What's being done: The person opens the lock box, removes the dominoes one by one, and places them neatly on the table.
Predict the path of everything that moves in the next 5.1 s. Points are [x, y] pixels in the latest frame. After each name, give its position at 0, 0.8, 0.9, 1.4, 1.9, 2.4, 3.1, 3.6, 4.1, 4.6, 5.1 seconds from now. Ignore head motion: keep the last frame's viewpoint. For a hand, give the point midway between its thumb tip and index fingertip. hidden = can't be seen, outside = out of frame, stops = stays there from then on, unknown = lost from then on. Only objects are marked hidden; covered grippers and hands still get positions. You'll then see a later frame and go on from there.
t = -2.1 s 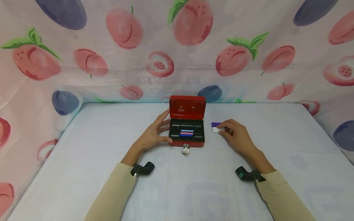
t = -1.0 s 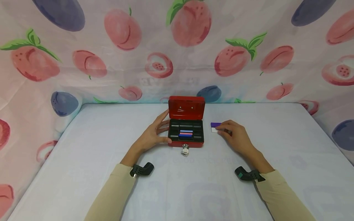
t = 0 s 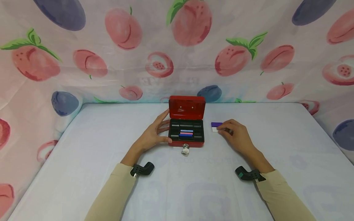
right hand: [219, 130] [219, 131] [219, 131] [219, 131] [219, 131] [219, 131] [216, 125] [200, 120] [189, 125] [187, 128] [187, 129]

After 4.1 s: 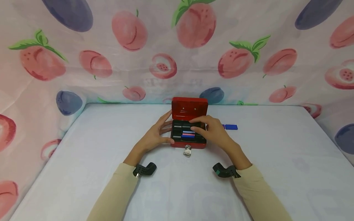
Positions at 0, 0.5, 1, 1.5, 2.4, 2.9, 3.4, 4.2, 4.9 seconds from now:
light blue domino: [189, 132] [189, 132] [189, 132] [186, 131] [187, 131] [187, 131] [187, 131] [188, 130] [197, 126]
right hand: [192, 126] [190, 129] [189, 130] [189, 131] [189, 132] [189, 132] [189, 132] [189, 129] [198, 125]

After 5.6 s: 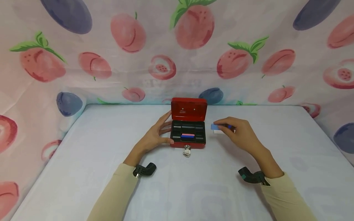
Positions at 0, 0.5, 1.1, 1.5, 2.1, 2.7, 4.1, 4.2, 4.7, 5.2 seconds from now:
light blue domino: [215, 127] [225, 125] [230, 127] [231, 129] stops
right hand: [217, 126] [227, 124] [232, 125] [233, 128] [233, 131] [233, 132] stops

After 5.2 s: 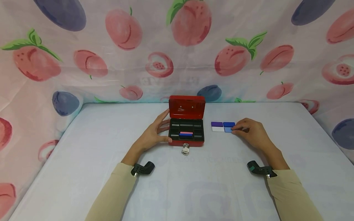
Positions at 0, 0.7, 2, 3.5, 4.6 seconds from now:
right hand: [233, 131] [233, 131] [234, 131] [228, 125] [197, 126]

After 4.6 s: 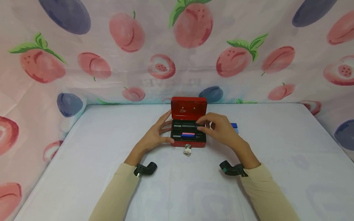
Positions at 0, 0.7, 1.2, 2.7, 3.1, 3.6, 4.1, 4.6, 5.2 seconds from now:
right hand: [199, 126] [188, 134] [187, 135] [187, 136] [187, 137] [187, 136] [188, 133] [192, 129] [192, 129]

